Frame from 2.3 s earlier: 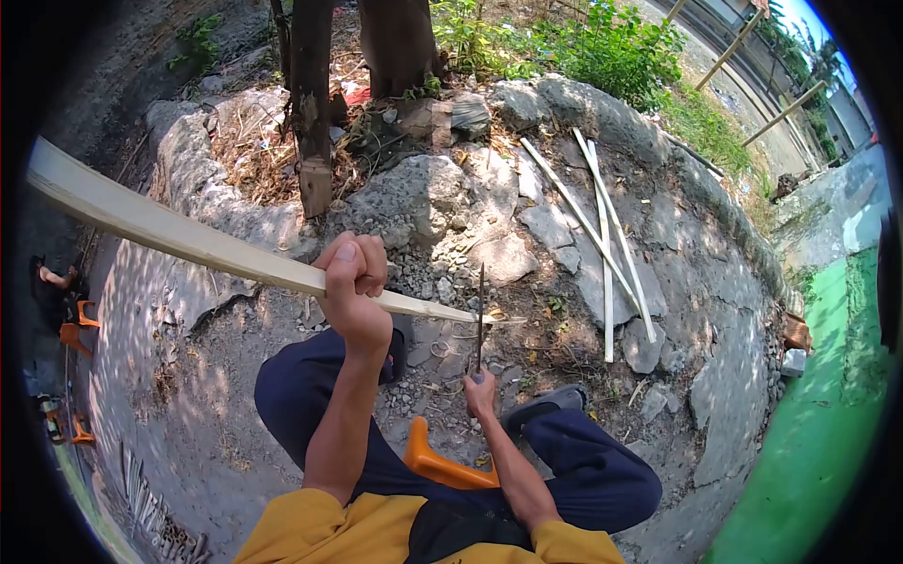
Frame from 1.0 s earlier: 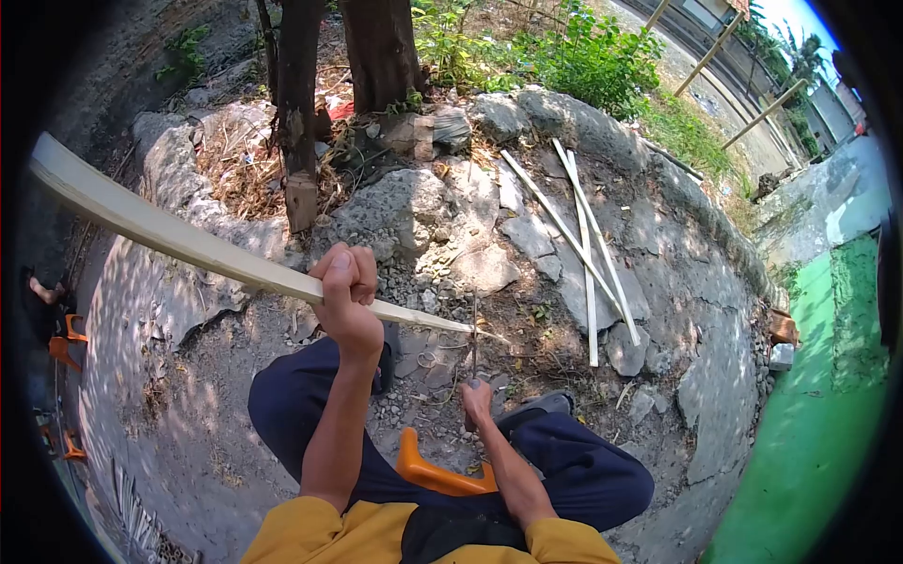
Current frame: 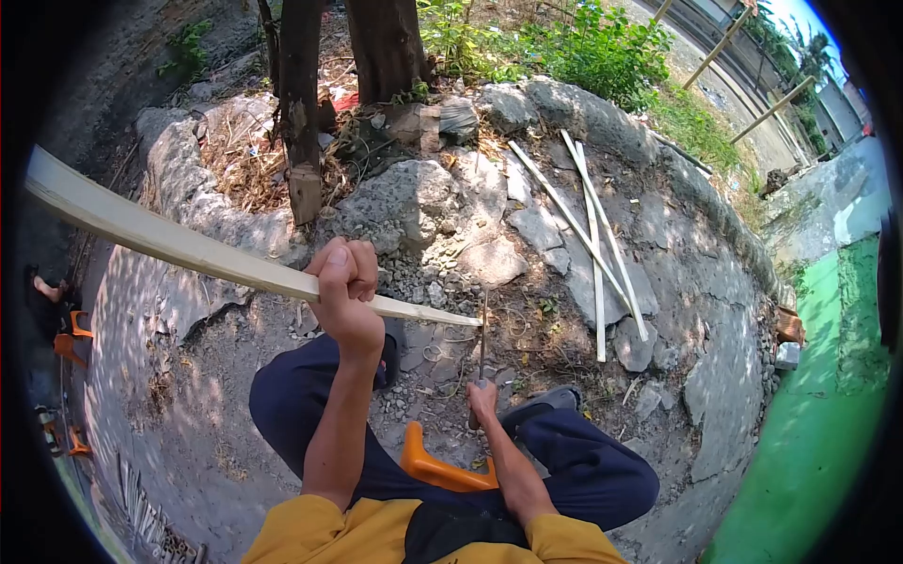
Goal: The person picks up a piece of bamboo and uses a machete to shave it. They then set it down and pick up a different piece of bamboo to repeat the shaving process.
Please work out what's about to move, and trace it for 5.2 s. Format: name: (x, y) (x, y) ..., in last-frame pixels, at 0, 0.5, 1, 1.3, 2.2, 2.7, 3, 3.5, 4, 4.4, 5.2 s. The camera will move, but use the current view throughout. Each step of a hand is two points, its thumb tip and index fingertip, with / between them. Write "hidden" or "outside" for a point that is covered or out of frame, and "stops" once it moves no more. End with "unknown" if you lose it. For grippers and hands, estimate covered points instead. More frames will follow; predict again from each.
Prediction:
long split bamboo strip: (289, 282) (287, 273) (349, 202) (472, 182) (426, 207) (386, 252) (386, 226) (431, 211) (478, 233) (451, 216) (357, 260)
machete: (483, 347) (490, 351) (549, 336) (573, 340) (547, 361) (517, 361) (521, 372) (502, 399) (489, 395) stops
left hand: (337, 243)/(341, 282) (345, 242)/(348, 282) (411, 233)/(402, 220) (497, 246)/(496, 195) (467, 283)/(476, 277) (438, 262)/(437, 290) (392, 263)/(451, 276) (435, 282)/(496, 283) (517, 295)/(518, 306) (452, 280)/(502, 274) (421, 298)/(446, 329)
right hand: (469, 380)/(470, 386) (477, 388)/(479, 394) (533, 367)/(532, 372) (566, 394)/(562, 390) (537, 413)/(537, 408) (522, 416)/(528, 411) (521, 416)/(530, 407) (509, 433)/(526, 417) stops

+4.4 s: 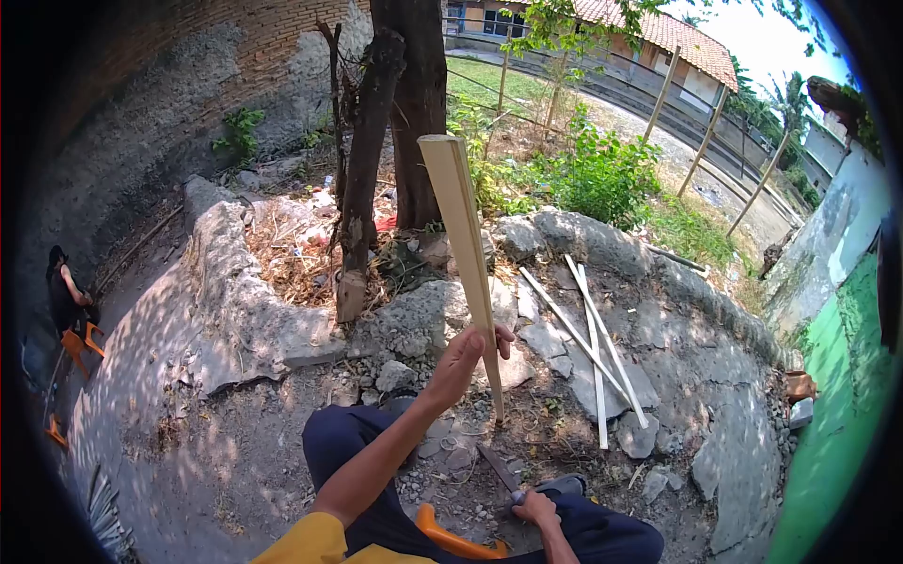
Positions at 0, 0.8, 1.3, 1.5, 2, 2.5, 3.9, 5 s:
long split bamboo strip: (478, 299) (423, 320) (422, 317) (419, 316) (420, 318) (427, 323) (445, 310) (440, 311)
left hand: (479, 330)/(507, 337) (460, 342)/(471, 374) (461, 330)/(473, 366) (458, 323)/(470, 360) (463, 326)/(472, 363) (466, 327)/(475, 364) (438, 317)/(479, 346) (459, 337)/(475, 340)

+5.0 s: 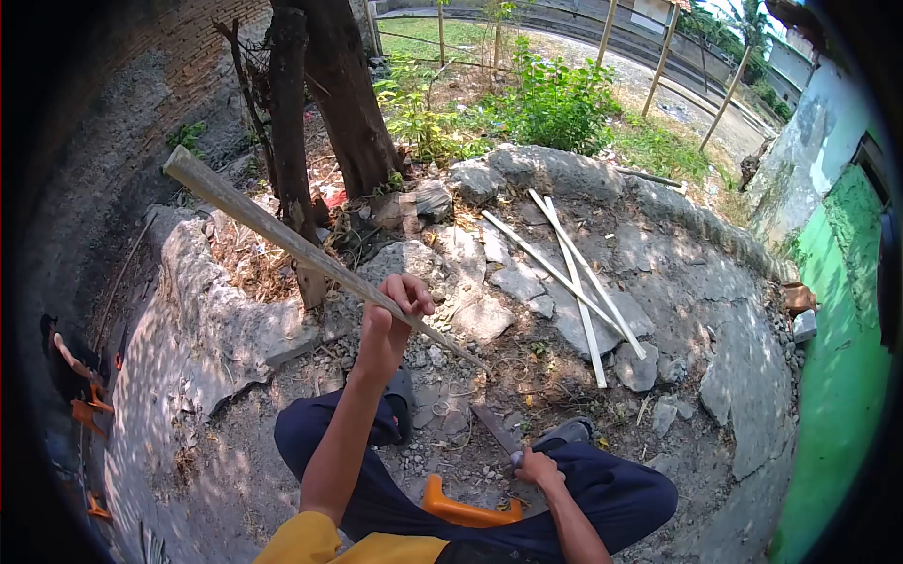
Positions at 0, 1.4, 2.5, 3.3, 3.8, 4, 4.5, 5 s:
long split bamboo strip: (353, 283) hidden (349, 283) (356, 282) (355, 282) (355, 281) (360, 279) (365, 269)

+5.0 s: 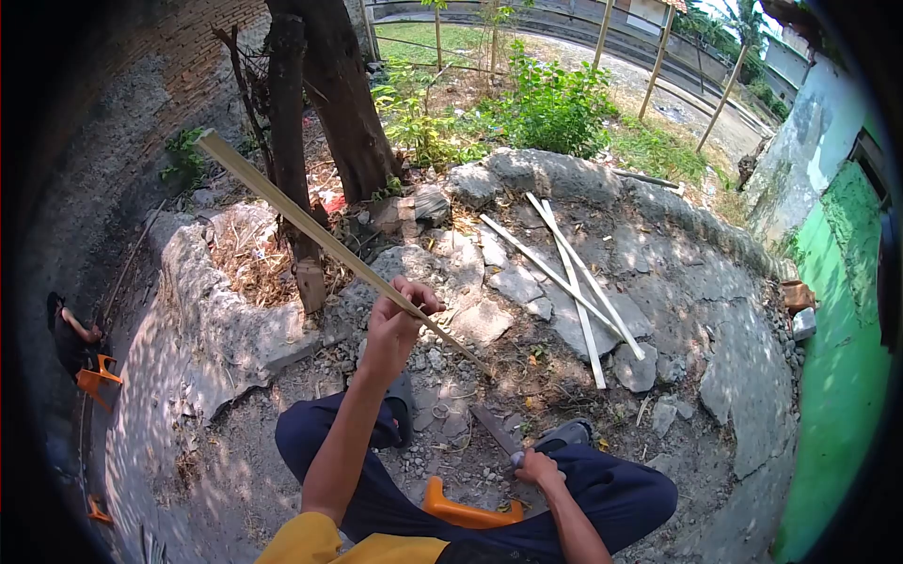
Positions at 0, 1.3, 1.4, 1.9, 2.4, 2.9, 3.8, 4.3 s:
long split bamboo strip: (364, 272) (402, 247) (402, 247) (397, 250) (383, 263) (358, 296) (364, 360) (376, 456)
left hand: (421, 315)/(408, 295) (443, 301)/(430, 297) (443, 302)/(430, 298) (441, 305)/(429, 299) (432, 312)/(433, 293) (421, 311)/(429, 320) (398, 331)/(404, 354) (405, 430)/(402, 415)

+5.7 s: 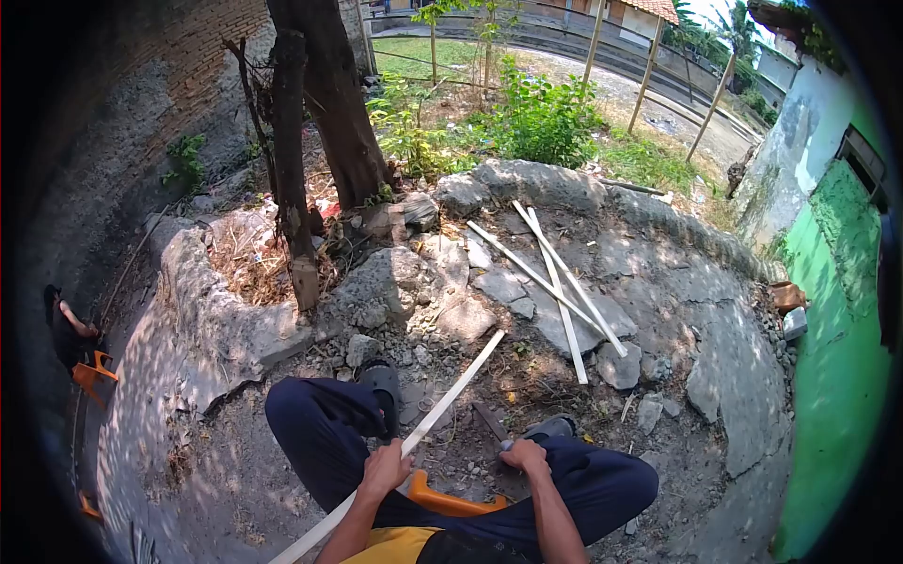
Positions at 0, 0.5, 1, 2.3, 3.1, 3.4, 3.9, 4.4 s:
long split bamboo strip: (406, 446) (453, 394) (450, 424) (442, 432) (449, 430) stops
machete: (492, 426) (494, 425) (497, 426) (435, 437) (433, 437) (434, 436) (427, 442) (426, 437)
left hand: (412, 457)/(398, 446) (447, 421)/(441, 418) (449, 426)/(457, 427) (434, 462)/(440, 471) (438, 458)/(444, 468) (436, 453)/(439, 465) stops
right hand: (501, 452)/(514, 448) (502, 451)/(512, 447) (509, 452)/(518, 451) (485, 466)/(489, 453) (471, 473)/(477, 464) stops

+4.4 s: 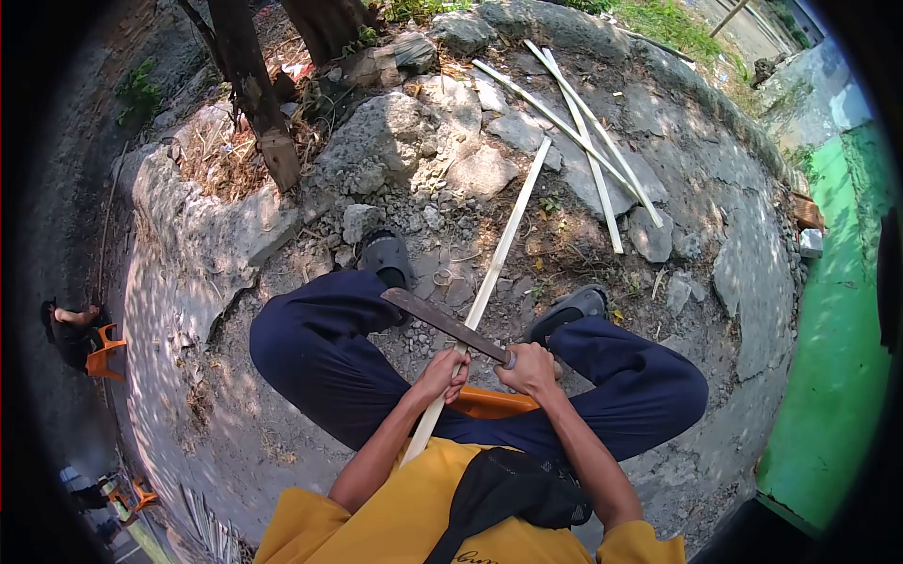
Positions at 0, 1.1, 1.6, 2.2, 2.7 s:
long split bamboo strip: (476, 314) (438, 316) (565, 237) (537, 232) (166, 487)
machete: (451, 327) (496, 284) (563, 266) (569, 256) (595, 258)
left hand: (462, 352)/(467, 361) (392, 334)/(438, 329) (508, 284)/(575, 235) (595, 262)/(581, 201) unknown
right hand: (501, 364)/(508, 357) (513, 346)/(518, 343) (543, 332)/(546, 341) (546, 323)/(548, 332) (571, 331)/(571, 341)

